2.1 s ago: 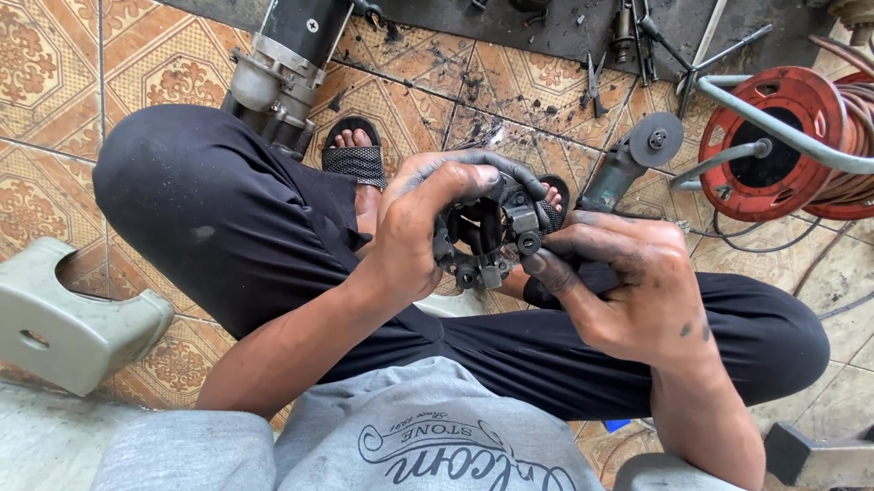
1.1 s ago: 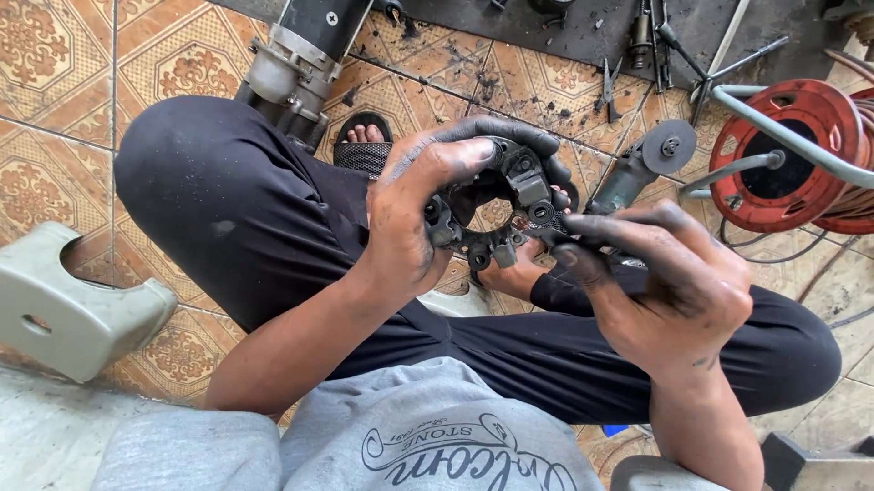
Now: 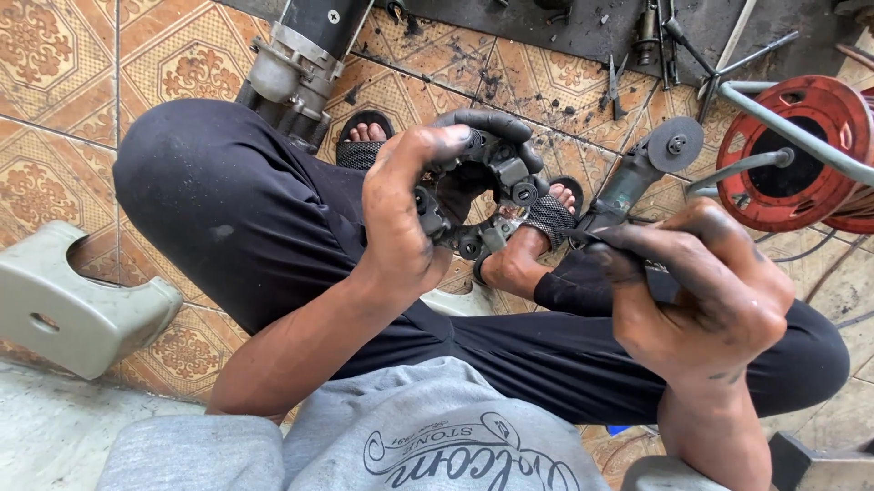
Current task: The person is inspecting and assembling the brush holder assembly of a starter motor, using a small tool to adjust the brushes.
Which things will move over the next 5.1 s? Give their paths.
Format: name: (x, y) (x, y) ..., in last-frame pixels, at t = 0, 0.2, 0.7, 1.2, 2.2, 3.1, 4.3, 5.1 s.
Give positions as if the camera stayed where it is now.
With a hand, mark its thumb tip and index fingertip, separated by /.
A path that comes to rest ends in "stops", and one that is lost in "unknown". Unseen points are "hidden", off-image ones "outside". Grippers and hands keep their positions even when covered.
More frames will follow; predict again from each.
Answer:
black ring-shaped brush holder assembly: (475, 195) (490, 203) (514, 226) (543, 227) (493, 220) (486, 223) (503, 239) (501, 246)
small black-handled screwdriver: (642, 265) (622, 273) (626, 282) (659, 322) (610, 278) (662, 286) (620, 291) (610, 296)
left hand: (456, 134)/(513, 131) (470, 143)/(524, 148) (508, 171)/(557, 171) (523, 202)/(542, 195) (470, 160)/(537, 155) (455, 177)/(529, 158) (478, 220)/(530, 175) (474, 230)/(526, 181)
right hand: (611, 231)/(615, 229) (589, 242)/(595, 228) (588, 243)/(587, 246) (632, 312)/(623, 283) (570, 249)/(582, 235) (612, 257)/(631, 246) (546, 264)/(561, 256) (557, 277)/(548, 268)

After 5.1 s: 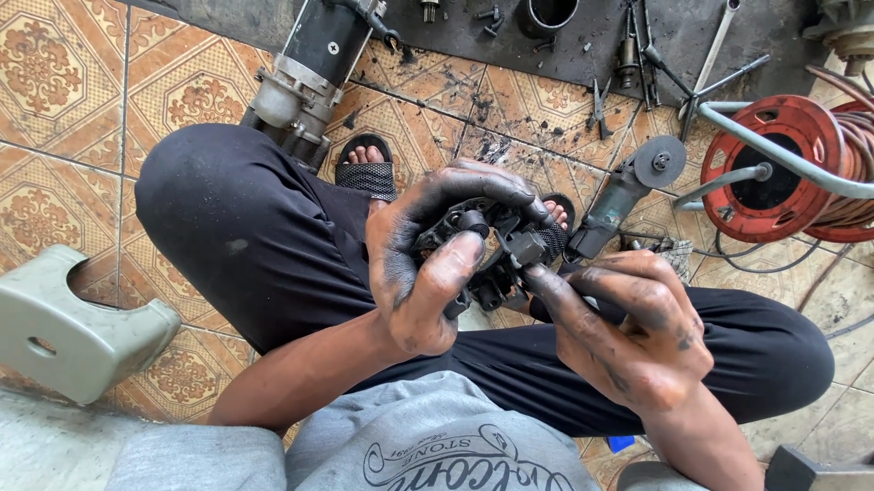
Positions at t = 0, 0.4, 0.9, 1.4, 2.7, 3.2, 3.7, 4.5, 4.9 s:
small black-handled screwdriver: (598, 303) (597, 302) (603, 299) (609, 294) (602, 283) stops
left hand: (470, 239)/(516, 197) (470, 242)/(516, 199) (478, 250)/(522, 204) (477, 247)/(521, 202) (482, 228)/(524, 191) (487, 221)/(531, 190) (482, 219)/(528, 188) (488, 215)/(535, 192) (486, 222)/(535, 194)
right hand: (549, 286)/(540, 278) (553, 284)/(545, 277) (548, 283)/(543, 273) (553, 283)/(556, 274) (541, 266)/(548, 258) (542, 264)/(555, 257) (546, 265)/(556, 257) (545, 273)/(553, 263) (547, 275)/(556, 262)

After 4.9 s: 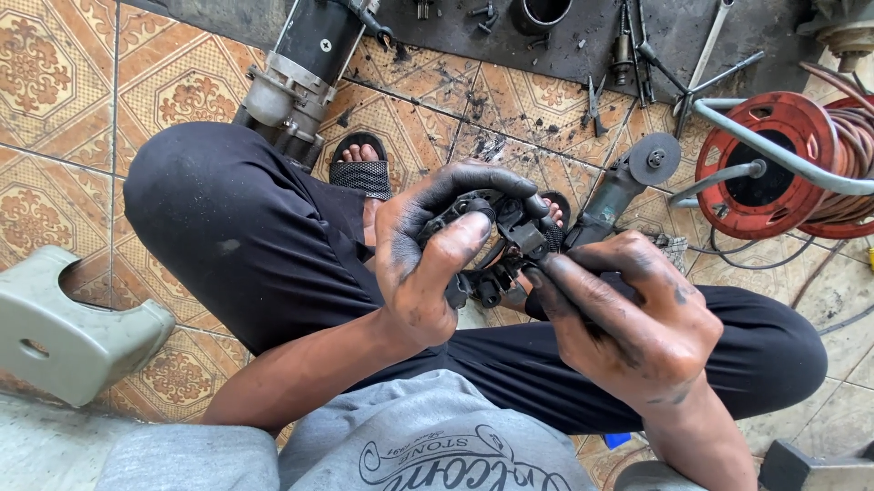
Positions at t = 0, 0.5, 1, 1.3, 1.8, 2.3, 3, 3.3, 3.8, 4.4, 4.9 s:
left hand: (477, 222)/(527, 193) (472, 218)/(524, 189) (479, 227)/(522, 190) (475, 228)/(517, 190) (463, 224)/(513, 186) (471, 224)/(512, 187) (471, 223)/(517, 187) (472, 221)/(514, 184) (471, 221)/(517, 181) (474, 216)/(518, 181) (469, 202)/(516, 174)
right hand: (541, 275)/(549, 261) (531, 270)/(547, 258) (531, 272)/(553, 256) (526, 276)/(551, 261) (532, 266)/(563, 254) (534, 266)/(544, 259) (534, 265)/(548, 255) (537, 262)/(547, 253) stops

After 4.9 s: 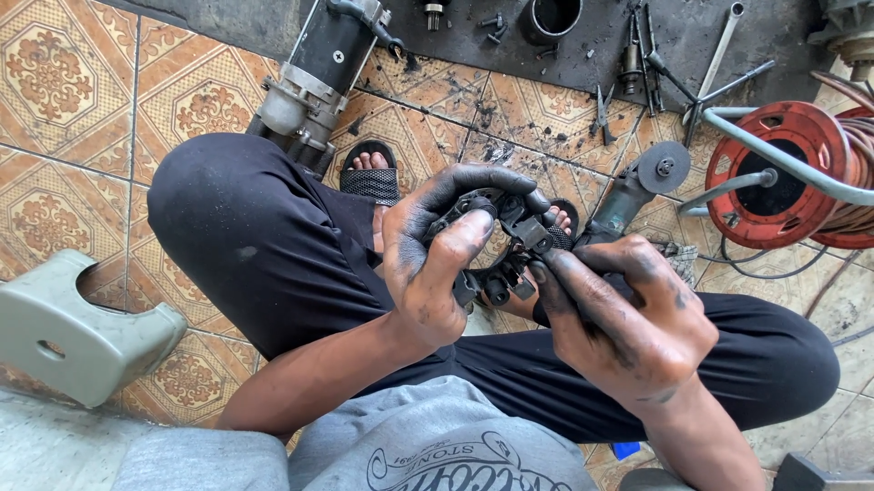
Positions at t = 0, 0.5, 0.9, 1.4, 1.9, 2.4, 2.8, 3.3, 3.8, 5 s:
black ring-shaped brush holder assembly: (498, 245) (500, 245) (501, 245) (503, 245) (497, 236) (493, 235) (494, 230) (491, 227) (490, 222) (505, 136)
small black-handled screwdriver: (601, 280) (603, 282) (597, 287) (593, 289) (583, 288) (584, 286) (580, 279) (577, 280) (575, 275) (640, 154)
left hand: (480, 216)/(526, 188) (483, 214)/(526, 186) (484, 215)/(527, 190) (489, 216)/(529, 191) (481, 202)/(522, 182) (467, 197)/(495, 173) (467, 193)/(505, 173) (466, 191)/(495, 170) (468, 185)/(483, 159) (472, 69)/(535, 50)
right hand: (542, 269)/(555, 259) (548, 264)/(556, 250) (542, 260)/(556, 252) (552, 267)/(558, 251) (551, 263)/(551, 246) (547, 262)/(553, 240) (543, 258)/(548, 237) (541, 259)/(545, 238) (539, 257)/(545, 232) (626, 146)/(618, 141)

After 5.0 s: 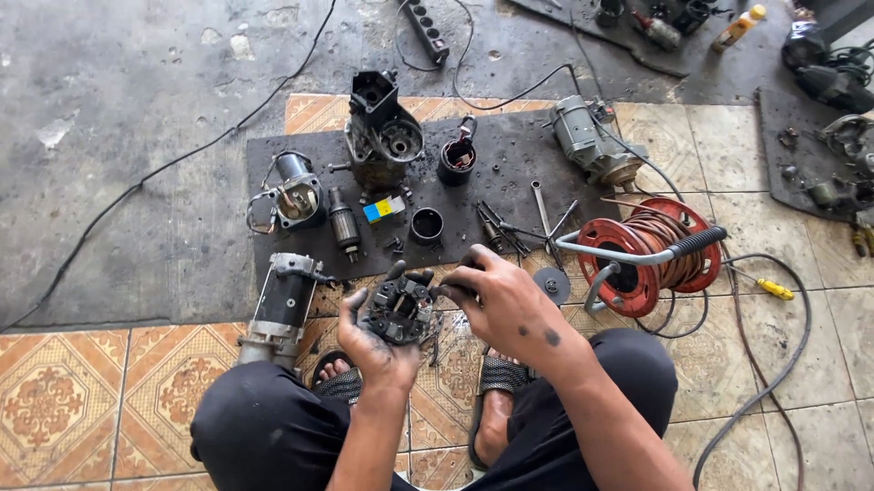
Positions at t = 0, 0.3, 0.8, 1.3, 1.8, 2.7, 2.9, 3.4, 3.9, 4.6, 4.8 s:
black ring-shaped brush holder assembly: (400, 311) (418, 325) (390, 318) (383, 321) (391, 321) (394, 323) (397, 324) (397, 324) (396, 324) (398, 320) (387, 323)
small black-handled screwdriver: (462, 293) (449, 308) (440, 319) (441, 323) (442, 324) (474, 303) (469, 307) (467, 305) (460, 308) (456, 326) (448, 331)
left hand: (364, 284)/(399, 261) (390, 304)/(408, 286) (361, 299)/(377, 278) (361, 302)/(373, 279) (368, 304)/(392, 284) (372, 301)/(384, 286) (374, 302)/(390, 285) (376, 304)/(392, 285) (376, 303)/(393, 286) (375, 316)/(376, 295) (365, 313)/(363, 289)
right hand: (451, 293)/(448, 291) (431, 311)/(420, 295) (429, 325)/(419, 307) (422, 325)/(417, 309) (421, 329)/(422, 314) (448, 305)/(446, 291) (438, 315)/(439, 303) (442, 309)/(437, 296) (441, 315)/(432, 291) (423, 326)/(426, 324) (420, 328)/(425, 331)

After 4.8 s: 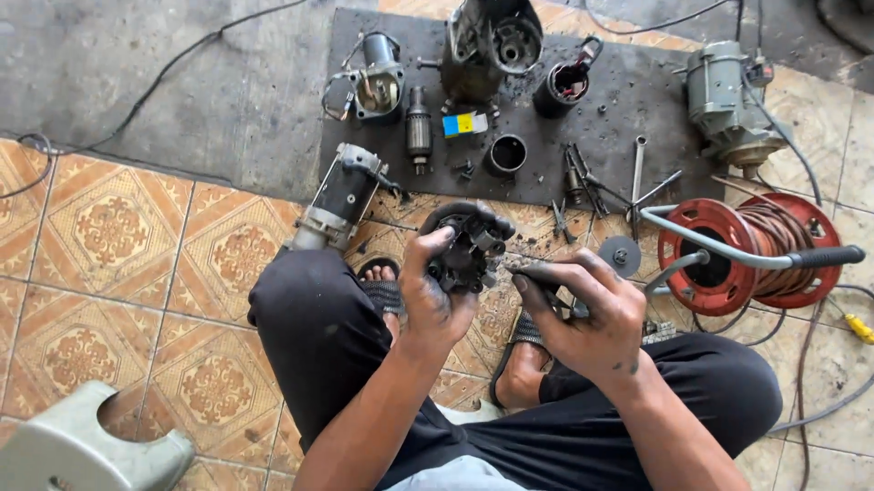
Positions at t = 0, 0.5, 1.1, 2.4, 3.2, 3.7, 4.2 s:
small black-handled screwdriver: (546, 286) (532, 282) (529, 280) (526, 279) (529, 278) (529, 280) (530, 288)
left hand: (447, 237)/(448, 210) (459, 234)/(477, 207) stops
right hand: (514, 274)/(520, 278) (504, 263)/(508, 267) (500, 261)/(505, 262) (499, 257)/(507, 262) (499, 259)/(507, 264) (504, 259)/(508, 268) (508, 265)/(508, 267)

